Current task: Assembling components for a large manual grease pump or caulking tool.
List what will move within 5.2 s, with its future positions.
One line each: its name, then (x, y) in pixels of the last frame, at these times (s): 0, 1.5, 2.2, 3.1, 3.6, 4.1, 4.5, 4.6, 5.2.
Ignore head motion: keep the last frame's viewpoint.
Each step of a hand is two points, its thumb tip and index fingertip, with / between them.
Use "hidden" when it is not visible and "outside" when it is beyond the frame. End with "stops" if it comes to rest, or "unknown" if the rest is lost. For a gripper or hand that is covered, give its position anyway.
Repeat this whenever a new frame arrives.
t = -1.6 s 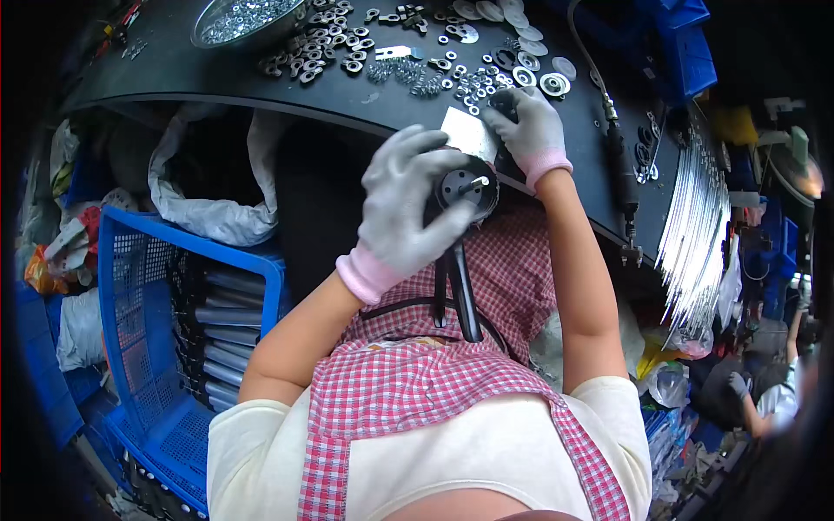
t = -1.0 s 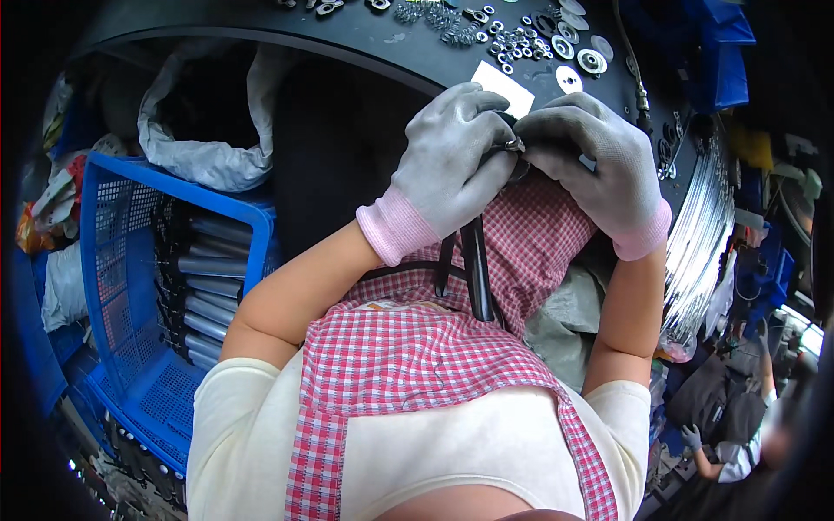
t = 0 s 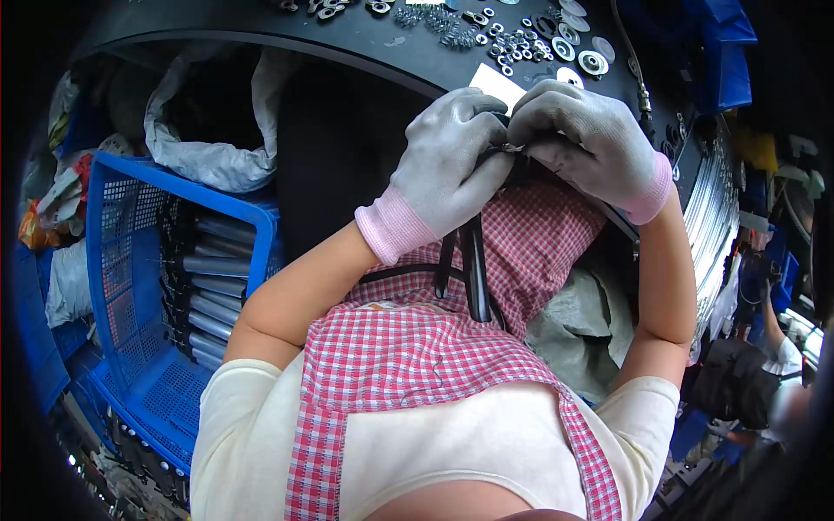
black caulking gun handle with plunger rod: (503, 163) (484, 180) (495, 157) (493, 156) (494, 160) (491, 157) (489, 158) (491, 156) (497, 145)
left hand: (503, 158)/(499, 137) (490, 162)/(489, 132) (499, 166)/(500, 115) (504, 187)/(504, 106) (501, 164)/(497, 137) (500, 166)/(500, 140) (501, 162)/(493, 141) (499, 161)/(491, 138) (531, 162)/(507, 67)
right hand: (528, 151)/(509, 128) (502, 159)/(511, 134) (532, 151)/(522, 117) (530, 138)/(523, 119) (529, 154)/(530, 130) (529, 154)/(523, 127) (519, 167)/(530, 129) (522, 166)/(533, 120) (591, 73)/(614, 56)

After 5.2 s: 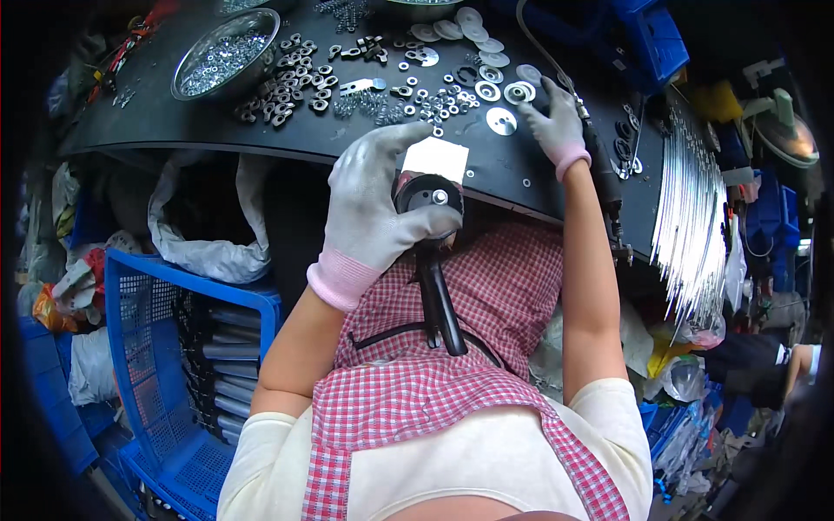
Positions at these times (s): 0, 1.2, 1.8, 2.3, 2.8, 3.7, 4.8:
round metal piston disc: (519, 92) (513, 91) (502, 118) (432, 195) (441, 200) (411, 205) hidden
white plastic piston disc: (494, 59) (494, 59) (494, 59) (494, 59) (497, 53) (440, 187) (437, 192)
left hand: (462, 212)/(421, 136) (450, 204)/(412, 134) (441, 204)/(399, 136) (455, 222)/(441, 166) (460, 221)/(448, 172) (472, 249)/(421, 128) (479, 222)/(455, 159)
right hand: (524, 104)/(543, 78) (492, 97)/(505, 86) (510, 114)/(493, 108) (482, 167)/(478, 145) (494, 71)/(507, 59) (483, 222)/(465, 201) (464, 190)/(449, 172)

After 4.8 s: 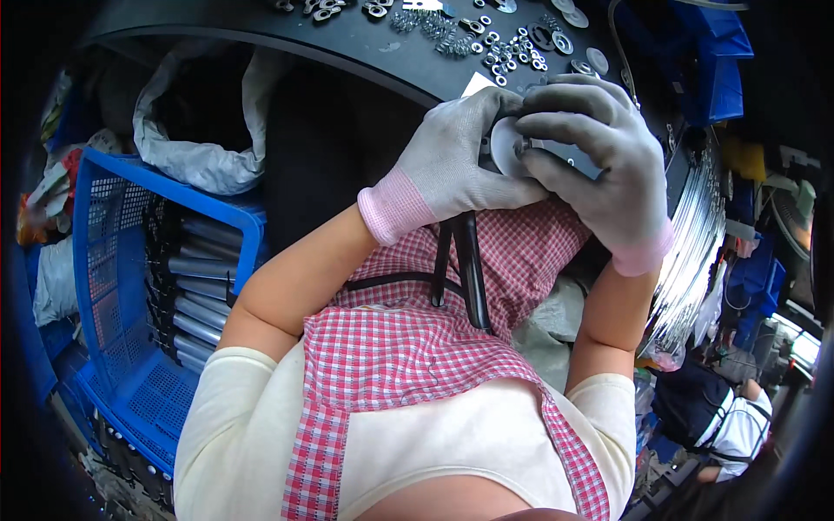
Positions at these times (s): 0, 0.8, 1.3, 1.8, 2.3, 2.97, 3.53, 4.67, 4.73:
black caulking gun handle with plunger rod: (487, 159) (491, 159) (491, 160) (481, 155) (482, 156) (496, 244) (698, 353) (648, 197) (602, 173)
left hand: (533, 191)/(523, 117) (535, 196)/(529, 114) (533, 202)/(530, 115) (490, 195)/(490, 73) (498, 196)/(487, 68) (428, 155)/(421, 90) (338, 209)/(316, 213) (516, 213)/(533, 189) (543, 197)/(551, 173)
right hand: (537, 155)/(530, 130) (537, 160)/(530, 135) (553, 201)/(536, 163) (561, 140)/(571, 100) (510, 192)/(492, 123) (515, 268)/(530, 238) (709, 332)/(737, 309) (629, 228)/(679, 233) (548, 228)/(622, 218)

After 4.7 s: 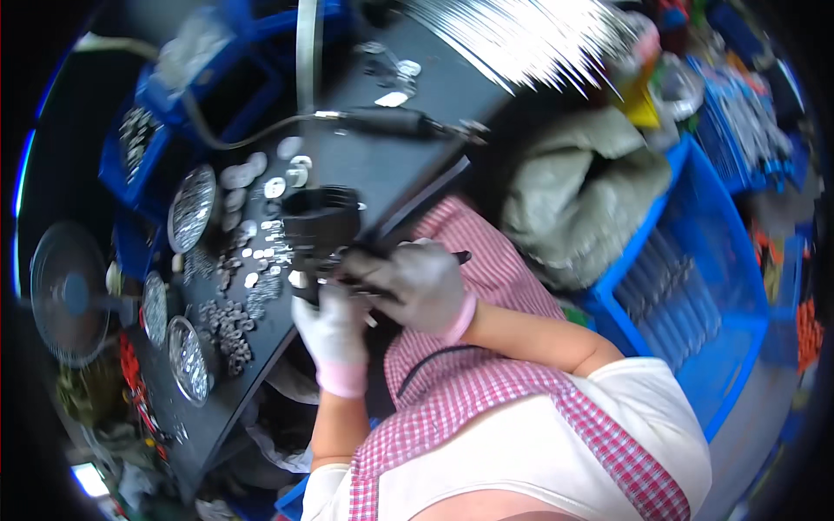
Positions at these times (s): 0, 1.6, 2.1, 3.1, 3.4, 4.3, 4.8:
black caulking gun handle with plunger rod: (326, 232) (354, 301) (378, 325) (383, 294) (293, 364) (326, 378) (316, 392)
white plastic piston disc: hidden outside (504, 76) hidden hidden hidden hidden
aluminium barrel tube: hidden (691, 231) (569, 2) (527, 141) (317, 150) (427, 196) (455, 233)
black end cap: hidden hidden hidden hidden hidden (609, 149) (588, 114)
left hand: (346, 282)/(337, 263) (350, 338)/(351, 326) (362, 368)/(361, 359) (408, 285)/(369, 233) (319, 340)/(262, 324) (349, 364)/(309, 337) (341, 385)/(300, 359)
right hand: (367, 285)/(347, 233) (719, 238)/(714, 227) outside (435, 274)/(412, 246) (587, 175)/(592, 175) (594, 142)/(580, 117) (616, 92)/(542, 94)

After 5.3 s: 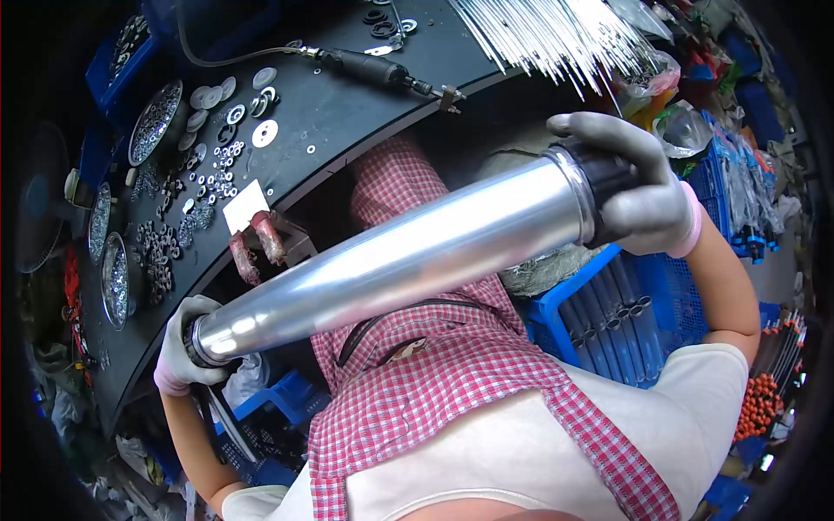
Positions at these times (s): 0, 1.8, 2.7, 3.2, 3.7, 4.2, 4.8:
black caulking gun handle with plunger rod: (199, 344) hidden (332, 476) (329, 490) hidden hidden hidden
aluminium barrel tube: (404, 260) (193, 466) (360, 450) (364, 467) hidden hidden hidden
black end cap: (602, 193) (197, 277) hidden hidden hidden hidden hidden
left hand: (225, 374)/(213, 311) (209, 511)/outside (339, 457)/(344, 481) outside (194, 422)/(183, 411) (252, 351)/(252, 348) (172, 394)/(166, 385)
right hand: (585, 231)/(588, 201) (159, 286)/(152, 263) (301, 423)/(285, 428) unknown

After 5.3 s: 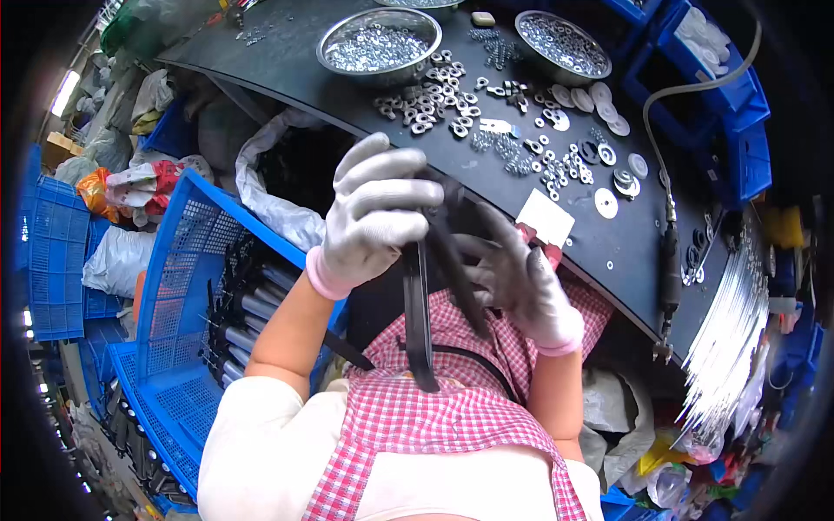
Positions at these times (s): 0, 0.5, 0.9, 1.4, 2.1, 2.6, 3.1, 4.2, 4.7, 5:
black caulking gun handle frame: (424, 221) (419, 197) (380, 200) (380, 203) (471, 180) (517, 201) (536, 232) (538, 196) (515, 181) (525, 202)
small coil spring: hidden hidden hidden (482, 146) (481, 196) (520, 225) (526, 261) (537, 230) (515, 207) hidden
flat metal release lever: hidden hidden hidden hidden hidden hidden hidden (621, 263) (515, 257) (522, 240)
left hand: (423, 230)/(421, 229) (377, 198)/(402, 168) (357, 209)/(379, 188) (361, 210)/(378, 184) (469, 206)/(467, 181) (499, 237)/(509, 205) (508, 255)/(520, 235) (519, 231)/(530, 210) (497, 211)/(507, 192) (495, 235)/(517, 214)
right hand: (525, 251)/(460, 217) (451, 253)/(459, 203) (505, 139)/(508, 126) (493, 148)/(484, 133) (475, 205)/(492, 190) (541, 219)/(526, 218) (535, 300)/(538, 275) (622, 265)/(627, 250) (526, 238)/(555, 166) (524, 241)/(603, 180)

